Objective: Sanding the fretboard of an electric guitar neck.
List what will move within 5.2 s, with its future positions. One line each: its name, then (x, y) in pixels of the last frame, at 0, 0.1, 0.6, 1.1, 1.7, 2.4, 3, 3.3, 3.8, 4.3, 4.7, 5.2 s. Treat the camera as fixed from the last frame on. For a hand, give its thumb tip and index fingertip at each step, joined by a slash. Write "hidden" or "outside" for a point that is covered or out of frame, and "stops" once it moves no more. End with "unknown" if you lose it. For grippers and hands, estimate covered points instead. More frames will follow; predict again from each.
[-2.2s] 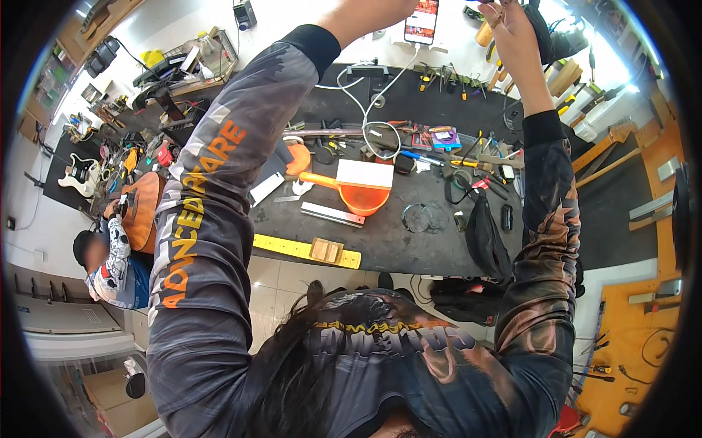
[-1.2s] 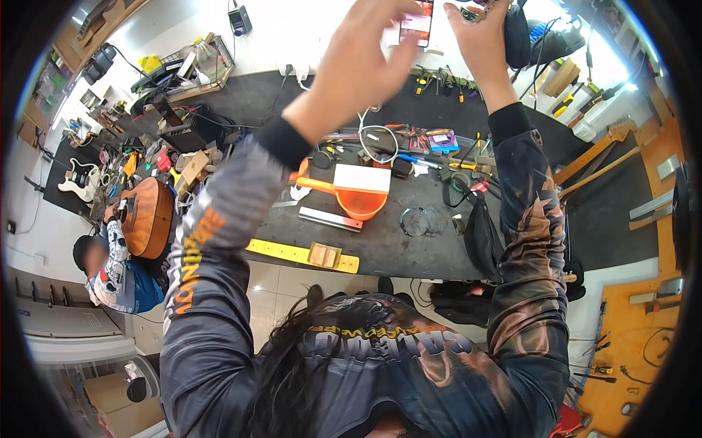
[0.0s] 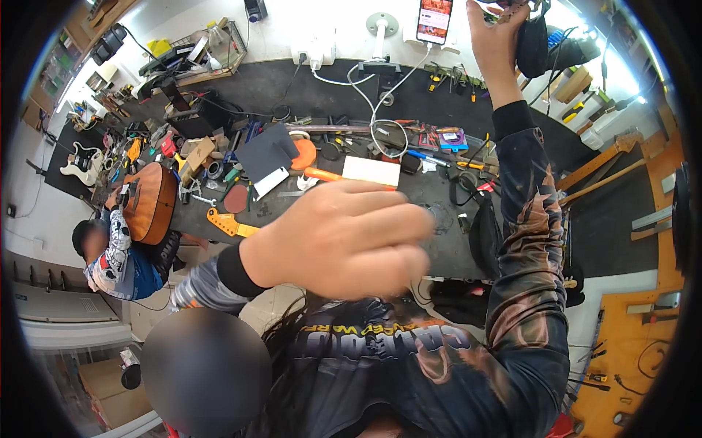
left hand: (389, 249)/(390, 254) (360, 241)/(365, 237) (264, 290)/(260, 290) (279, 308)/(277, 306) (280, 303)/(278, 301) (278, 306)/(281, 307) (278, 248)/(279, 224) (296, 257)/(300, 236) (343, 263)/(348, 244) (363, 260)/(366, 243) (356, 257)/(358, 241) (354, 255)/(356, 241)
right hand: (473, 5)/outside (474, 4)/outside (476, 9)/outside (501, 12)/outside (506, 9)/outside (496, 21)/(507, 5) (373, 317)/(369, 316) (396, 315)/(395, 308) (388, 306)/(389, 303) (401, 276)/(400, 275) (406, 285)/(405, 274) (418, 286)/(407, 279)

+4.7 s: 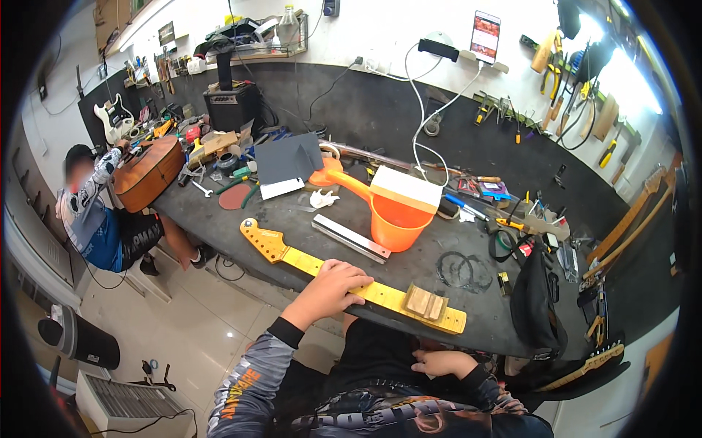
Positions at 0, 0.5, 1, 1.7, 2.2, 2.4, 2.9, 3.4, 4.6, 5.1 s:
wooden sanding block with sandpaper: (424, 303) (424, 303) (424, 303) (424, 303) (424, 303) (424, 303) (425, 304) (421, 311) (299, 283) (294, 294)
left hand: (362, 303)/(371, 281) (360, 301)/(368, 280) (359, 305)/(366, 282) (356, 300)/(365, 278) (353, 304)/(362, 281) (357, 296)/(363, 280) (441, 328)/(411, 294) (429, 324)/(418, 301) (282, 281)/(295, 270) (278, 292)/(291, 286)
right hand: (415, 367)/(414, 355) (450, 350)/(433, 340) (475, 309)/(467, 302) (498, 301)/(498, 291) (482, 303)/(480, 296) (473, 310)/(476, 299) (451, 310)/(446, 293) (441, 319)/(436, 302) (530, 11)/(532, 2) outside

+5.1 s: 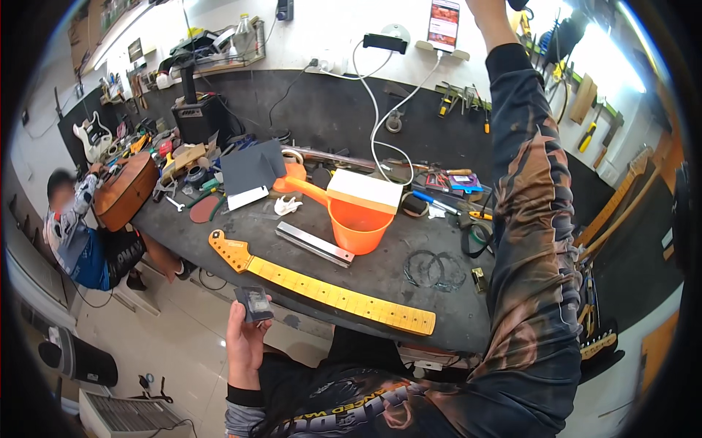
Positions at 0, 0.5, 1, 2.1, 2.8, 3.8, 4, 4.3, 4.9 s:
wooden sanding block with sandpaper: (256, 304) (251, 308) (254, 309) (331, 292) (315, 288) (389, 307) (427, 318) (411, 313) (382, 305)
left hand: (239, 304)/(252, 297) (235, 309)/(248, 299) (238, 309)/(250, 299) (342, 301)/(331, 285) (339, 296)/(330, 284) (398, 317)/(390, 305) (423, 325)/(413, 311) (410, 319)/(401, 307) (398, 309)/(386, 299)
right hand: outside outside outside (426, 340)/(427, 311) (432, 344)/(432, 313) (457, 314)/(433, 281) (456, 311)/(434, 278) (455, 310)/(436, 279) (449, 303)/(438, 276)

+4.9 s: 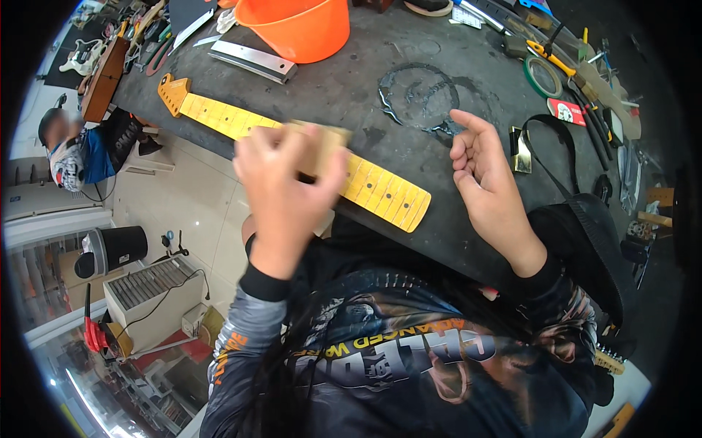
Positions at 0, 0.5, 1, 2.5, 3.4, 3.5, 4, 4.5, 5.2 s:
wooden sanding block with sandpaper: (316, 150) (404, 186) (335, 144) (161, 97) (163, 172) (190, 174) (211, 179) (157, 88) (150, 108)
pale yellow rectangular sponge: outside outside outside outside (256, 75) (220, 92) (248, 112) (205, 89) (478, 176)
left hand: (353, 162)/(328, 140) (402, 197)/(387, 167) (360, 168)/(343, 140) (157, 104)/(154, 91) (191, 202)/(145, 173) (230, 202)/(161, 169) (236, 199)/(193, 168) (132, 100)/(148, 84) (135, 124)/(150, 93)
right hand: (462, 176)/(451, 119) (465, 175)/(457, 119) (462, 175)/(456, 121) (425, 242)/(426, 179) (190, 45)/(207, 73) (184, 89)/(192, 123) (215, 103)/(209, 133) (195, 117)/(187, 91) (460, 236)/(445, 150)

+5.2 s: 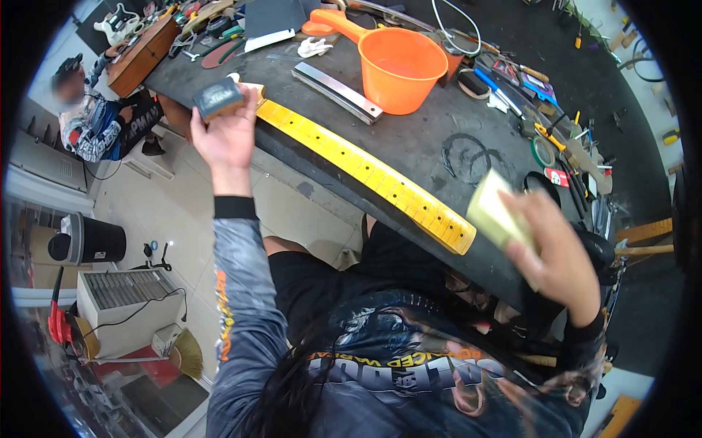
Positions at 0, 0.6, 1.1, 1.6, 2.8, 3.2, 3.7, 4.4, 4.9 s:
wooden sanding block with sandpaper: (219, 99) (272, 99) (274, 100) (321, 150) (405, 60) (405, 45) (404, 36) (324, 46) (368, 173)
pale yellow rectangular sponge: (503, 217) (385, 164) (504, 269) (405, 132) (540, 186) (539, 168) (531, 100) (385, 31) (415, 46)
left hand: (198, 107)/(224, 83) (240, 102)/(273, 82) (245, 104)/(280, 83) (308, 169)/(302, 131) (406, 66)/(392, 42) (409, 59)/(390, 38) (412, 46)/(391, 26) (295, 31)/(328, 37) (374, 186)/(371, 160)
right hand: (509, 246)/(503, 193) (389, 190)/(387, 151) (509, 280)/(501, 236) (415, 89)/(387, 116) (567, 173)/(532, 161) (561, 152)/(529, 140) (540, 83)/(519, 84) (386, 43)/(391, 16) (464, 192)/(479, 157)

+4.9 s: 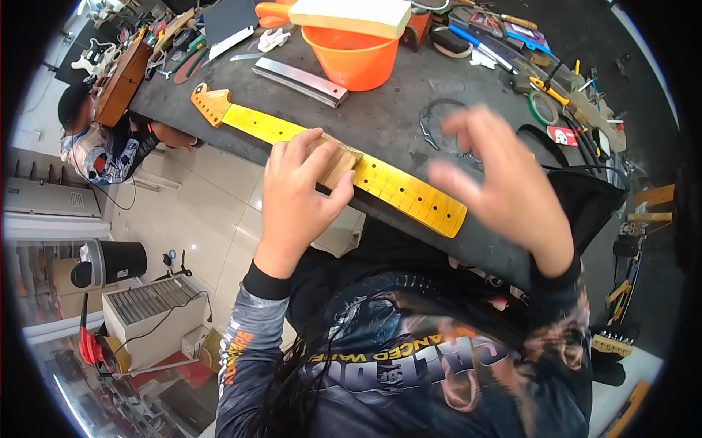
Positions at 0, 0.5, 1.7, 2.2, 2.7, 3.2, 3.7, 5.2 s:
wooden sanding block with sandpaper: (335, 162) (374, 170) (383, 172) (461, 216) (404, 182) (456, 209) (376, 167) (449, 223)
left hand: (344, 174)/(335, 148) (385, 184)/(377, 162) (408, 195)/(407, 169) (456, 231)/(459, 206) (417, 207)/(413, 180) (453, 228)/(452, 200) (402, 187)/(395, 164) (438, 232)/(444, 209)
right hand: (440, 171)/(455, 126) (461, 241)/(472, 190) (511, 225)/(501, 174) (508, 222)/(497, 170) (512, 219)/(504, 169) (510, 213)/(502, 167) (509, 217)/(500, 173) (500, 205)/(495, 176)

